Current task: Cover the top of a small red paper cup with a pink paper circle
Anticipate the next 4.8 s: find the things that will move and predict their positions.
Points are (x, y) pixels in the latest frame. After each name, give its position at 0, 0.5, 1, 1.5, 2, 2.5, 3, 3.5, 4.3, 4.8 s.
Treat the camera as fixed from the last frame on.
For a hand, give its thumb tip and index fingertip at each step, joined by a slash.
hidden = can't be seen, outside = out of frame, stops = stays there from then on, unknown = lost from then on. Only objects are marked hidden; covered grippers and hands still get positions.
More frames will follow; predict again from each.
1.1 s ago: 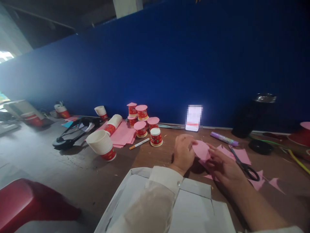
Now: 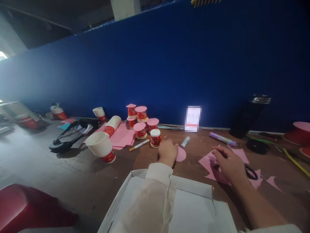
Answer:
white and blue glue pen: (186, 142) (187, 142) (215, 148) (215, 147) (204, 148) (212, 150) (226, 147) (220, 147) (236, 147) (227, 147)
small red paper cup: (155, 138) (155, 138) (155, 138) (155, 138) (155, 138) (155, 138) (155, 138) (155, 138) (199, 154) (200, 157)
left hand: (177, 144)/(174, 143) (184, 146)/(181, 145) (206, 151)/(203, 149) (210, 155)/(202, 152) (197, 145)/(198, 142) (209, 155)/(201, 156) (189, 145)/(187, 146) (172, 133)/(162, 123) (205, 160)/(197, 146) (205, 164)/(199, 152)
right hand: (214, 150)/(212, 149) (209, 150)/(206, 150) (213, 143)/(207, 144) (208, 145)/(204, 144) (205, 148)/(202, 147) (208, 145)/(207, 151) (225, 140)/(224, 152) (214, 141)/(213, 151) (226, 141)/(223, 147) (219, 147)/(214, 146)

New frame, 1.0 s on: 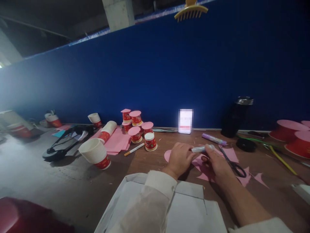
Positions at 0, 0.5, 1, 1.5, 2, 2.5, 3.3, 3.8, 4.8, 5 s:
white and blue glue pen: (202, 149) (203, 148) (192, 150) (200, 151) (212, 148) (207, 148) (219, 148) (212, 148) (206, 148) (208, 148)
small red paper cup: (151, 142) (151, 142) (151, 142) (151, 142) (151, 142) (151, 142) (190, 156) (192, 158) stops
left hand: (197, 152)/(195, 150) (201, 156)/(195, 153) (189, 146)/(190, 144) (201, 156)/(194, 157) (182, 147)/(181, 148) (165, 136)/(155, 127) (196, 161)/(189, 148) (198, 165)/(192, 154) stops
right hand: (203, 144)/(198, 146) (199, 147)/(196, 145) (196, 149)/(194, 148) (199, 147)/(199, 152) (214, 141)/(214, 152) (204, 142)/(205, 152) (214, 142)/(212, 147) (208, 148)/(205, 147) (205, 147)/(204, 149) (206, 146)/(206, 149)

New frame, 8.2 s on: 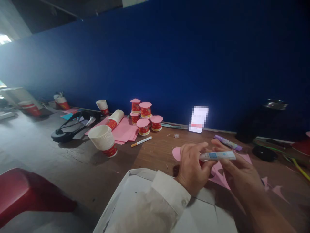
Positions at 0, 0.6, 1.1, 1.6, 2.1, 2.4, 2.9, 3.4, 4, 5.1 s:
white and blue glue pen: (218, 156) (231, 150) (226, 152) (226, 151) (227, 151) (227, 154) (230, 155) (232, 154) (233, 153) (229, 153)
left hand: (218, 160)/(208, 145) (214, 171)/(198, 151) (211, 168)/(201, 152) (210, 168)/(202, 150) (214, 172)/(199, 148) (209, 168)/(201, 148) (209, 168)/(203, 152) (217, 176)/(200, 148) (211, 168)/(204, 153) (211, 169)/(204, 152)
right hand: (217, 154)/(216, 144) (232, 147)/(226, 145) (228, 147)/(221, 146) (228, 148)/(223, 142) (228, 147)/(226, 140) (221, 147)/(221, 151) (225, 147)/(226, 155) unknown

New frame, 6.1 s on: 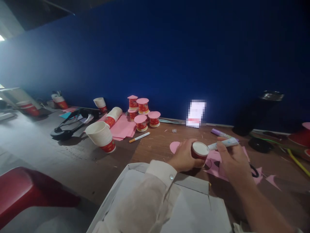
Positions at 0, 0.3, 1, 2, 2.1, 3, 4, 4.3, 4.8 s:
right hand: (217, 141)/(216, 140) (216, 141)/(214, 140) (216, 142)/(213, 138) (216, 141)/(214, 136) (216, 141)/(214, 136) (214, 142)/(213, 135) (216, 140)/(216, 144) (214, 141)/(216, 147) unknown

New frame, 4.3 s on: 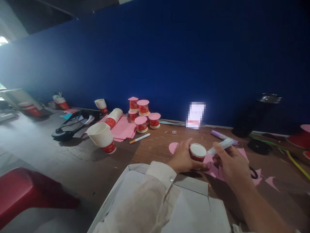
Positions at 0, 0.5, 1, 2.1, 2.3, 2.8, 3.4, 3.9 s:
left hand: (208, 169)/(195, 141) (204, 164)/(195, 147) (205, 165)/(196, 147) (206, 163)/(195, 149) stops

